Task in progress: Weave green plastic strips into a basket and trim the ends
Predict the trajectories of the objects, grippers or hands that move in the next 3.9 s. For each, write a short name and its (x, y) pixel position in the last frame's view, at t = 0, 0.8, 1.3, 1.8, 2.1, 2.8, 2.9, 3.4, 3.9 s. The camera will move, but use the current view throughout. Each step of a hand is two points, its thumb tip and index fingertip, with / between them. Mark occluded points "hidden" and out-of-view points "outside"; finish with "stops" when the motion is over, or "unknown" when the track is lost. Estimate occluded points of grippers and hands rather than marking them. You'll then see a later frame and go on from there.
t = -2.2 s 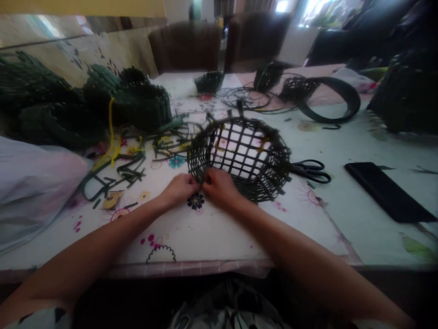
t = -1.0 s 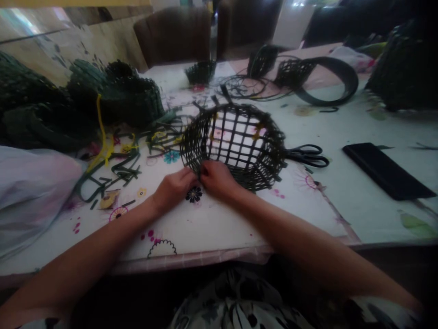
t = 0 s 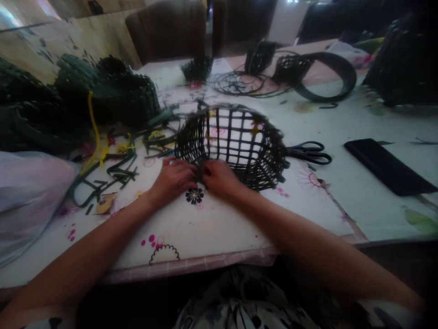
dark green open-weave basket with loose strip ends: (231, 146) (227, 143) (227, 143) (225, 146) (224, 146) (223, 147) stops
left hand: (198, 185)/(194, 180) (202, 188)/(192, 184) (201, 186)/(193, 181) (201, 183)/(197, 170) stops

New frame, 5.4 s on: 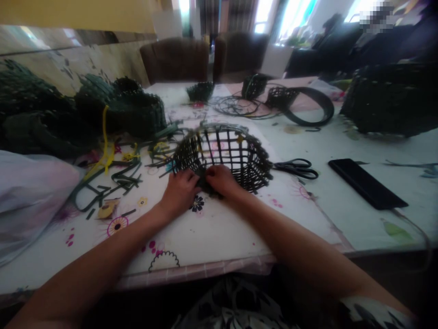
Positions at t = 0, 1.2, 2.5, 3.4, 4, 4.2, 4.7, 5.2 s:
dark green open-weave basket with loose strip ends: (222, 159) (218, 161) (189, 143) (187, 145) (184, 144) (183, 147) (203, 157) (203, 147)
left hand: (198, 188)/(199, 179) (197, 180)/(199, 182) (187, 175)/(183, 174) (179, 172)/(177, 161) (170, 166)/(167, 165) (163, 165)/(161, 162) (157, 166)/(162, 161) (150, 156)/(169, 153)
right hand: (209, 177)/(204, 180) (209, 178)/(204, 180) (200, 174)/(198, 178) (203, 164)/(201, 157) (208, 160)/(213, 138) (216, 154)/(221, 128) (256, 130)/(236, 131) (241, 148)/(244, 120)

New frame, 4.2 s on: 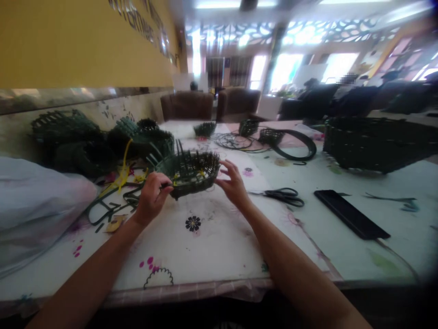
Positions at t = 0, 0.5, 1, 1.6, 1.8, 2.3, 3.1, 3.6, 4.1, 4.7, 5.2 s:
dark green open-weave basket with loose strip ends: (188, 173) (202, 181) (203, 173) (199, 176) (201, 182) (207, 182) stops
left hand: (171, 186)/(169, 184) (166, 186)/(170, 183) (161, 178)/(176, 177) (175, 189)/(180, 185) (181, 193)/(185, 187) (183, 198)/(187, 190) (187, 201)/(188, 192) (188, 208)/(189, 197) (188, 207)/(189, 194) unknown
right hand: (213, 180)/(218, 160) (241, 164)/(229, 163) (233, 176)/(235, 155) (227, 172)/(233, 153) (209, 185)/(208, 176) (184, 220)/(192, 216) (188, 219)/(193, 219) (191, 221)/(195, 222) (195, 226)/(197, 225) (194, 224)/(197, 225) (200, 223)/(202, 223)

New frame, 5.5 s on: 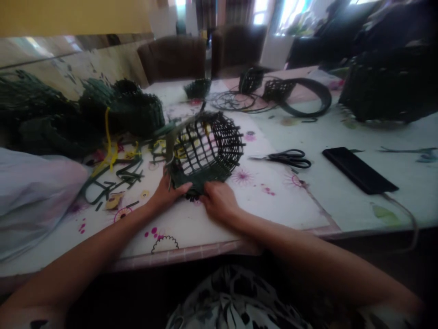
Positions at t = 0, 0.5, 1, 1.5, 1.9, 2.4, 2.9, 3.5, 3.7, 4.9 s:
dark green open-weave basket with loose strip ends: (204, 154) (188, 164) (189, 164) (193, 162) (181, 170) (179, 171) (177, 174) (178, 172) (176, 173) (165, 182)
left hand: (190, 184)/(183, 170) (194, 202)/(174, 186) (183, 227)/(171, 212) (216, 201)/(224, 201) (192, 209)/(193, 205) (195, 205)/(194, 203) (195, 205)/(194, 202) (195, 204)/(194, 203) (195, 203)/(194, 202) (196, 202)/(191, 199)
right hand: (204, 196)/(206, 196) (207, 200)/(209, 201) (208, 201)/(207, 206) unknown

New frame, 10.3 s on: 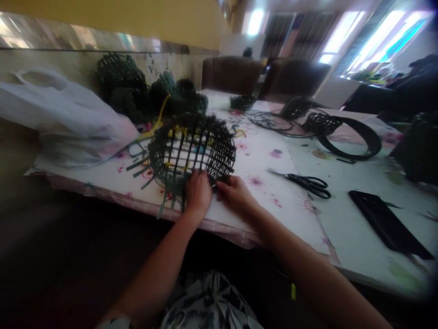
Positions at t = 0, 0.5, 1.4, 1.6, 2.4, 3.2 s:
dark green open-weave basket with loose strip ends: (192, 154) (191, 154) (190, 154) (191, 154) (183, 142) (180, 144)
left hand: (205, 178)/(208, 178) (203, 177)/(207, 176) (206, 177)/(208, 176) (205, 177)/(208, 176) (193, 156)/(193, 158) (175, 155)/(177, 156)
right hand: (215, 183)/(219, 188) (216, 182)/(220, 191) (216, 180)/(220, 189) (215, 180)/(219, 189) (238, 160)/(230, 169) (236, 165)/(231, 168)

